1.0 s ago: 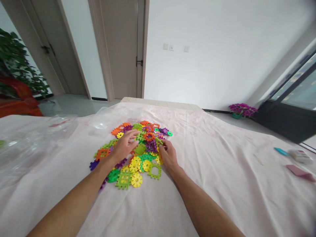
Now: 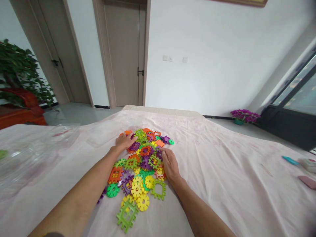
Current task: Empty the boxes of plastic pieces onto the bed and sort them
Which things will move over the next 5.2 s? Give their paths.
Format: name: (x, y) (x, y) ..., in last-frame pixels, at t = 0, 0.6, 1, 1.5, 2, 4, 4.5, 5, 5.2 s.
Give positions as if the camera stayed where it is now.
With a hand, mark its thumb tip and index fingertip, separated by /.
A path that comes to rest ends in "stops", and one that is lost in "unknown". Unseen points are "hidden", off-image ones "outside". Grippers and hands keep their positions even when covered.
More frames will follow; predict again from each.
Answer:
pile of colorful plastic pieces: (139, 167) (143, 170) (143, 172) (146, 169) (149, 171) (140, 172) (144, 175) (143, 173) (143, 176)
left hand: (137, 137)/(134, 135) (149, 147)/(151, 140) (118, 200)/(120, 164) (140, 152)/(146, 140) (164, 134)/(163, 130) (114, 182)/(121, 151) (134, 174)/(132, 152) (145, 158)/(145, 139) (125, 206)/(133, 161)
right hand: (164, 152)/(159, 150) (166, 153)/(161, 153) (161, 159)/(156, 157) (160, 155)/(156, 160) (160, 155)/(156, 163) (175, 141)/(170, 142) (155, 149)/(152, 151) (152, 143)/(148, 145) (166, 196)/(159, 159)

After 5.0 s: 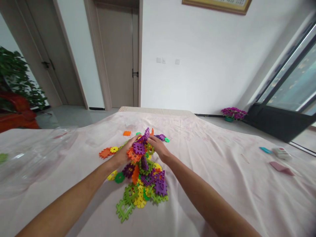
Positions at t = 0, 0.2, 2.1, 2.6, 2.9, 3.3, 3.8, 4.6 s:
pile of colorful plastic pieces: (140, 165) (140, 168) (144, 154) (141, 157) (141, 157) (141, 157) (140, 160) (141, 153)
left hand: (141, 152)/(141, 136) (125, 193)/(130, 156) (147, 142)/(143, 140) (137, 130)/(137, 127) (133, 134)/(131, 132) (137, 137)/(139, 136) (132, 182)/(136, 155) (138, 138)/(136, 132)
right hand: (147, 139)/(143, 141) (159, 181)/(154, 153) (146, 153)/(145, 147) (148, 129)/(152, 125) (158, 132)/(162, 128) (148, 141)/(147, 137) (155, 180)/(151, 152) (147, 135)/(148, 131)

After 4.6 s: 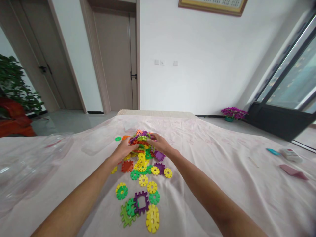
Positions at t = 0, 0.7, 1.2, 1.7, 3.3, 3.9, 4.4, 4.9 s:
pile of colorful plastic pieces: (141, 161) (140, 167) (141, 169) (138, 171) (123, 180) (119, 177) (120, 175) (121, 173)
left hand: (138, 144)/(135, 137) (126, 145)/(129, 145) (124, 144)/(125, 140) (123, 143)/(124, 139) (122, 228)/(132, 187) (108, 172)/(113, 164) unknown
right hand: (148, 140)/(149, 136) (148, 149)/(147, 151) (144, 132)/(145, 129) (134, 144)/(132, 142) (150, 193)/(144, 163) (135, 178)/(135, 173) (147, 166)/(143, 164) (146, 168)/(142, 167)

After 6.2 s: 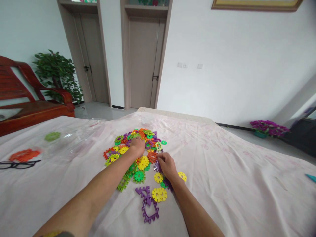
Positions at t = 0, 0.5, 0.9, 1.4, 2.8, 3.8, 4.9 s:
pile of colorful plastic pieces: (137, 158) (136, 159) (136, 158) (136, 155) (143, 158) hidden (153, 157)
left hand: (142, 150)/(143, 144) (132, 138)/(136, 134) (131, 149)/(133, 144) (141, 159)/(146, 155) (128, 187)/(133, 158) unknown
right hand: (160, 159)/(156, 157) (160, 159)/(156, 157) (160, 159)/(156, 157) (160, 158)/(157, 157) (168, 157)/(165, 153) stops

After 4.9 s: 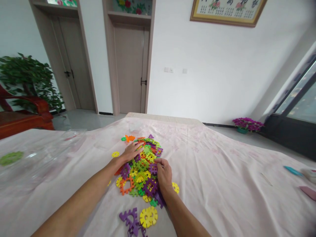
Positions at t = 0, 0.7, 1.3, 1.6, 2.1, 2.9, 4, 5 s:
pile of colorful plastic pieces: (142, 168) (141, 169) (144, 169) (143, 167) (143, 163) (139, 166) (135, 167) (132, 170)
left hand: (142, 148)/(143, 143) (114, 191)/(115, 172) (147, 222)/(156, 191) (148, 203)/(159, 192) (141, 170)/(148, 166) (125, 156)/(126, 151) (116, 151)/(117, 145) (119, 148)/(120, 146)
right hand: (159, 164)/(155, 161) (159, 164)/(156, 160) (173, 157)/(170, 154) (163, 160)/(159, 158) (164, 159)/(161, 156) (155, 166)/(149, 164) (169, 155)/(167, 151) (148, 149)/(146, 151)

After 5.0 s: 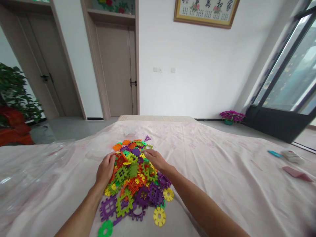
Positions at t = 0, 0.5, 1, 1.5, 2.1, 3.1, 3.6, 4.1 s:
lime green plastic frame piece: hidden (153, 172) (165, 154) (170, 148) (172, 145) stops
lime green plastic frame piece: hidden hidden hidden hidden (154, 158) (169, 140) stops
lime green plastic frame piece: (149, 147) (149, 147) (149, 147) (149, 147) (149, 147) (149, 147) (151, 148) (161, 147)
right hand: (147, 153)/(145, 155) (153, 173)/(152, 168) (164, 153)/(167, 155) (167, 148)/(167, 148) (153, 160)/(156, 160) (164, 154)/(160, 149) (153, 152)/(149, 149) (160, 150)/(161, 150)

